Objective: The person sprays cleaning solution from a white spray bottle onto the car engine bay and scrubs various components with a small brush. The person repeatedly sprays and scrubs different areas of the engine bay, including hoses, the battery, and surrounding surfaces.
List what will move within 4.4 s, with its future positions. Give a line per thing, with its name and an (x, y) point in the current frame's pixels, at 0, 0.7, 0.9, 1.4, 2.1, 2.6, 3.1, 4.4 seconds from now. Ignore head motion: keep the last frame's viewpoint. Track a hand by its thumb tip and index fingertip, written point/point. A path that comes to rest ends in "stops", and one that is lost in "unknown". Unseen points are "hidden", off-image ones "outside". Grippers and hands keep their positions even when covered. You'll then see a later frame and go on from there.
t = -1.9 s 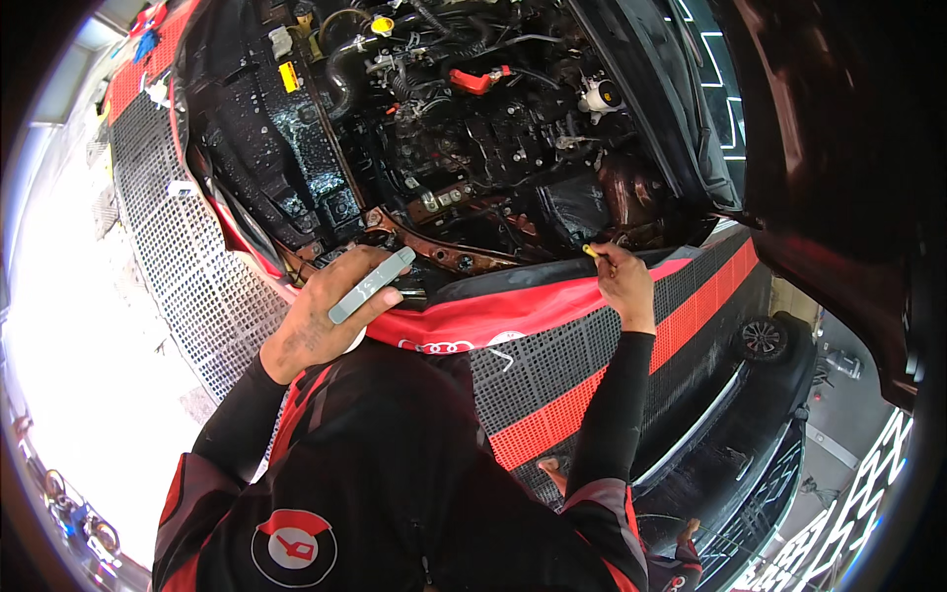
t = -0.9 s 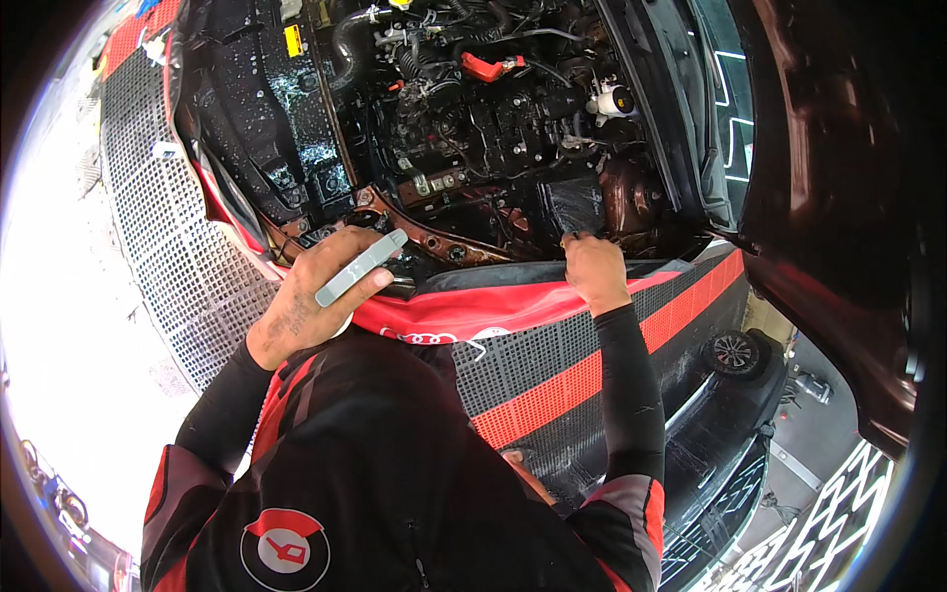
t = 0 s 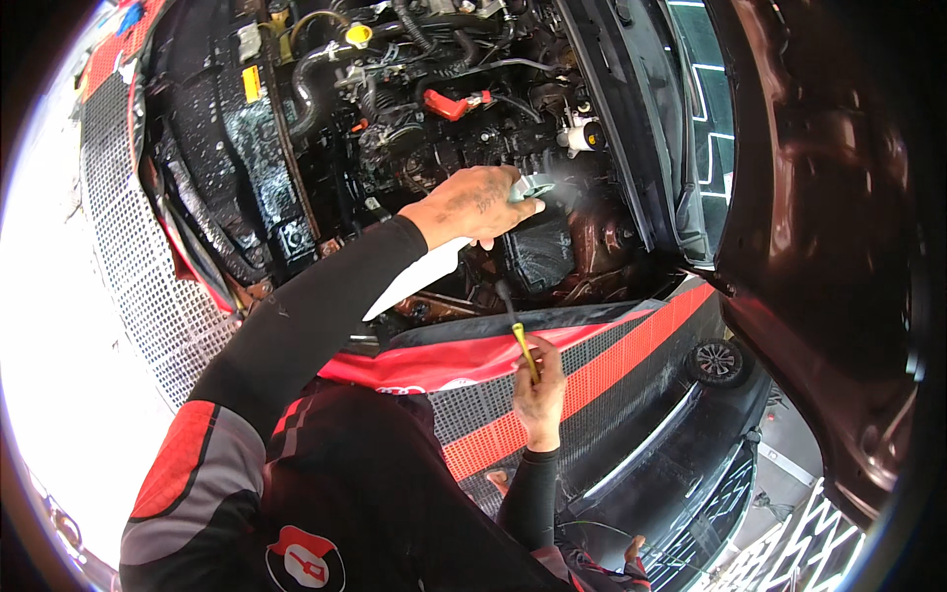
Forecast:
white spray bottle with grey trigger: (444, 255) (436, 209) (425, 214) (401, 216) (388, 249) (355, 247) (342, 247) (346, 251)
small yellow and black brush: (519, 333) (593, 213) (591, 219) (587, 213) (573, 225) (578, 226) (573, 226) (579, 211)
left hand: (541, 206)/(514, 201) (520, 206)/(503, 194) (517, 217)/(502, 203) (470, 239)/(488, 210) (418, 304)/(444, 264) (364, 308)/(359, 263) (353, 326)/(349, 294) (350, 321)/(359, 303)
right hand: (527, 358)/(531, 335) (592, 225)/(597, 215) (593, 232)/(598, 222) (593, 229)/(594, 221) (587, 231)/(583, 227) (585, 237)/(584, 230) (577, 240)/(575, 234) (581, 220)/(584, 221)

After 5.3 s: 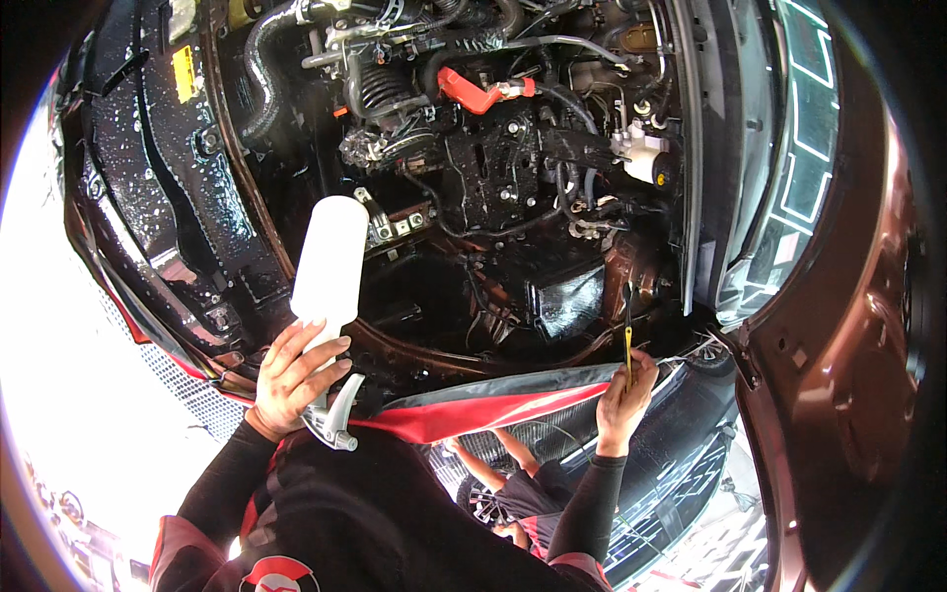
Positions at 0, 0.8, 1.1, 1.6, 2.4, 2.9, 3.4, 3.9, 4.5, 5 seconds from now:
small yellow and black brush: (627, 333) (569, 242) (546, 210) (544, 205) hidden hidden hidden hidden hidden hidden
left hand: (336, 384)/(343, 365) (363, 402)/(349, 380) (362, 397)/(350, 378) (351, 391)/(348, 373) (355, 393)/(346, 375) (360, 398)/(346, 377) (363, 399)/(347, 380) (363, 400)/(347, 381) (361, 398)/(349, 380) (355, 388)/(350, 383)
right hand: (625, 371)/(631, 354) (560, 202)/(564, 199) (555, 202)/(566, 204) (553, 206)/(562, 206) (550, 208)/(561, 203) (554, 221)/(565, 218) (553, 224)/(562, 222) (581, 221)/(577, 219) (575, 218)/(577, 218) (561, 223)/(569, 227)

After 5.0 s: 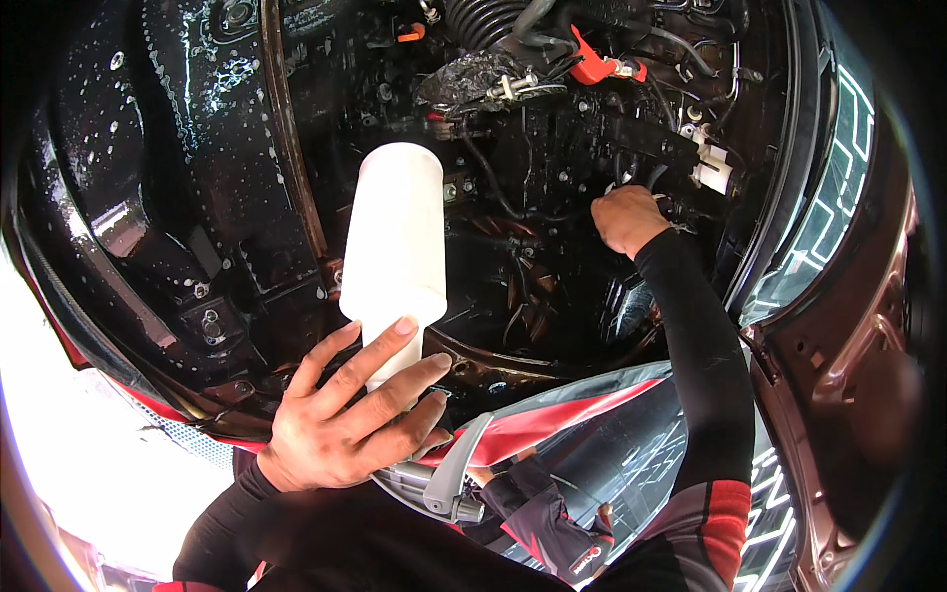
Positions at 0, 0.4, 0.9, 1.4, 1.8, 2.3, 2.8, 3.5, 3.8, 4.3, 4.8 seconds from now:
small yellow and black brush: hidden (616, 206) (613, 201) (609, 195) (587, 217) (545, 235) (523, 237) (537, 250) (532, 229) (514, 228) (506, 242)
left hand: (422, 415)/(425, 411) (423, 416)/(425, 411) (431, 429)/(421, 412) stops
right hand: (606, 214)/(611, 219) (634, 210)/(634, 207) (613, 222)/(613, 219) (632, 199)/(626, 196) (617, 220)/(606, 213) (553, 259)/(553, 252) (527, 262)/(527, 255) (530, 277)/(531, 274) (525, 252)/(525, 242) (515, 244)/(518, 246) (501, 267)/(502, 258)

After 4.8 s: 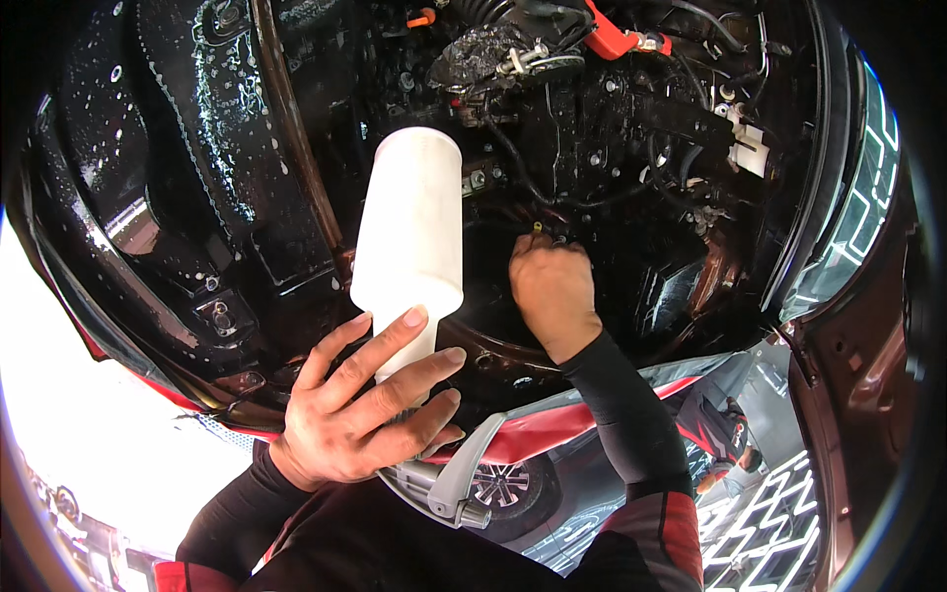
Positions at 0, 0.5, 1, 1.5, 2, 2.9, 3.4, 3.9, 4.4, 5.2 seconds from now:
white spray bottle with grey trigger: (408, 271) (405, 270) (405, 272) (405, 270) (407, 271) (467, 270) (459, 130) (431, 130) (436, 148) (524, 180)
small yellow and black brush: (537, 229) (522, 218) (575, 243) (567, 234) (577, 299) (580, 287) (574, 306) (581, 323) (576, 325) (566, 307)
left hand: (451, 423)/(438, 403) (450, 425)/(437, 402) (449, 422)/(436, 403) (442, 422)/(432, 398) (409, 367)/(413, 361) (460, 270)/(513, 190) (548, 198)/(563, 167) (582, 215)/(555, 173) (588, 217)/(555, 189) (623, 193)/(591, 165)
right hand: (533, 256)/(534, 246) (516, 241)/(521, 243) (571, 276)/(573, 270) (568, 272)/(567, 268) (567, 340)/(586, 318) (556, 321)/(581, 303) (559, 348)/(584, 331) (572, 360)/(586, 342) (568, 360)/(585, 341) (554, 353)/(579, 335)

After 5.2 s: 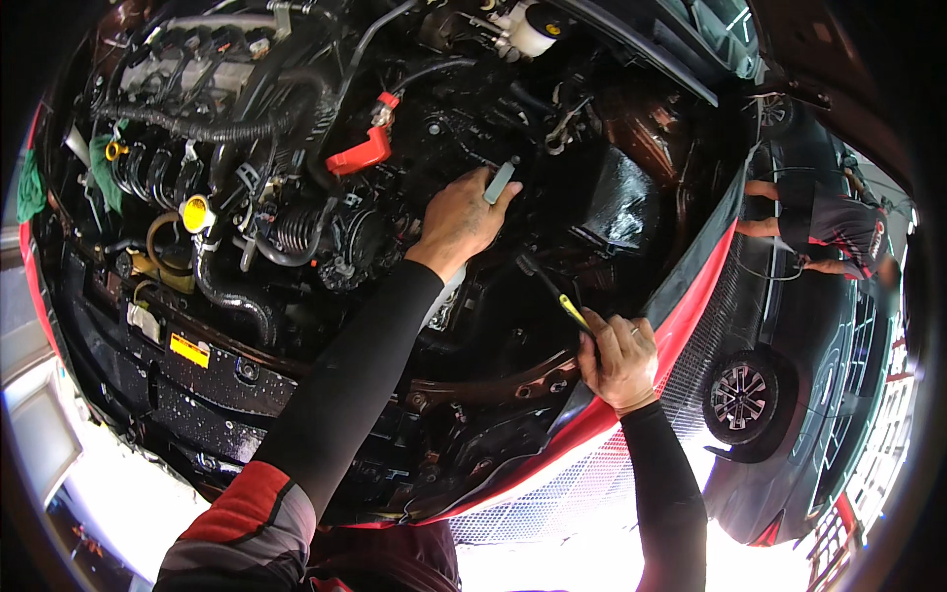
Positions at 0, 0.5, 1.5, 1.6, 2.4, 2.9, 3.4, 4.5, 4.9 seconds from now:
white spray bottle with grey trigger: (460, 255) (478, 221) (474, 214) (469, 219) (422, 195) (430, 224) (461, 249) (452, 133) (381, 140)
small yellow and black brush: (562, 299) (564, 302) (561, 297) (562, 297) (568, 298) (569, 297) (570, 296) (584, 295) (587, 296)
left hand: (517, 184)/(489, 186) (544, 129)/(511, 139) (551, 109)/(513, 118) (543, 113)/(507, 119) (459, 62)/(434, 75) (470, 90)/(448, 102) (535, 139)/(509, 133) (478, 107)/(450, 121) (393, 88)/(383, 106)

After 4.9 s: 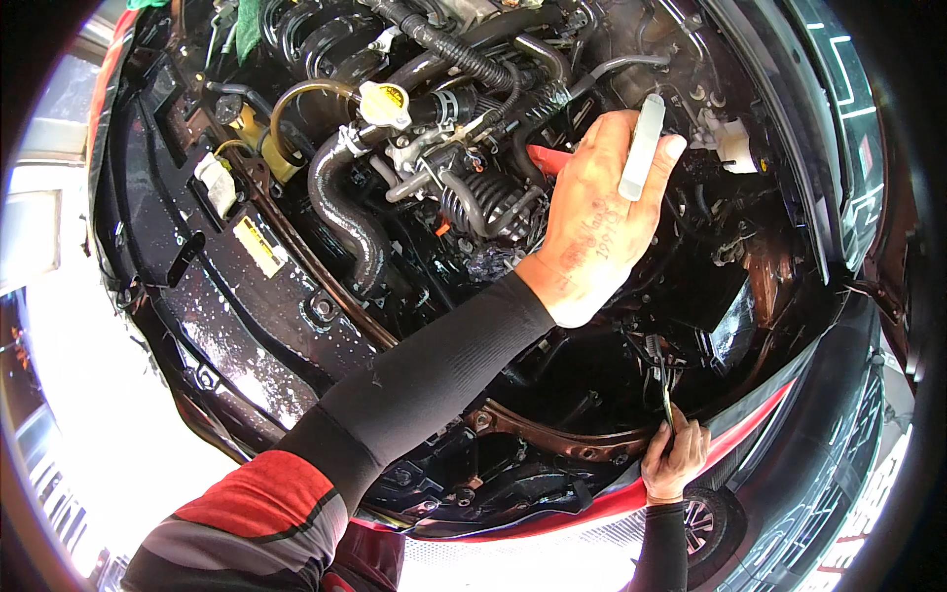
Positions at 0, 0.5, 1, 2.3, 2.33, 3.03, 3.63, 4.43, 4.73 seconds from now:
white spray bottle with grey trigger: (633, 175) (696, 248) (590, 285) (581, 195) (582, 198) (517, 277) (430, 407) (316, 560) (327, 548)
small yellow and black brush: (664, 389) (664, 391) (661, 387) (650, 384) (650, 383) (644, 372) (640, 361) stops
left hand: (681, 145)/(648, 146) (726, 261)/(688, 250) (661, 178)/(638, 166) (570, 13)/(579, 42) (561, 13)/(571, 45) (455, 42)/(481, 91) (548, 236)/(486, 211) (242, 580)/(227, 511) (327, 556)/(291, 535)
right hand: (667, 422)/(675, 405) (666, 423)/(673, 407) (664, 424)/(673, 406) (652, 424)/(665, 404) (652, 424)/(665, 405) (644, 409)/(657, 395) (636, 396)/(649, 382) (641, 385)/(648, 375) (642, 387)/(648, 378)

